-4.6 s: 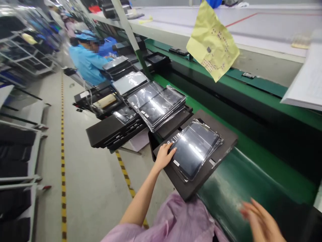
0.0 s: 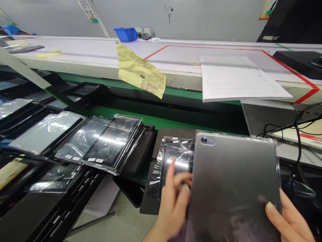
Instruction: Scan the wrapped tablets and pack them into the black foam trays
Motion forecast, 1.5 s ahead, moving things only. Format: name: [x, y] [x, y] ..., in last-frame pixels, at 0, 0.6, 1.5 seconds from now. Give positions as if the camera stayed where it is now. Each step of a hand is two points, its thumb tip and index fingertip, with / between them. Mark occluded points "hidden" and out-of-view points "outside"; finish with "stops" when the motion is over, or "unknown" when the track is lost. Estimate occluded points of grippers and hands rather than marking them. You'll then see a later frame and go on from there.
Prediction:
wrapped tablet with grey back: [234, 188] [229, 193] [218, 198]
left hand: [179, 185]/[171, 163] [168, 176]/[161, 175] [186, 178]/[192, 179]
right hand: [264, 203]/[259, 182] [241, 180]/[241, 170] [235, 178]/[222, 163]

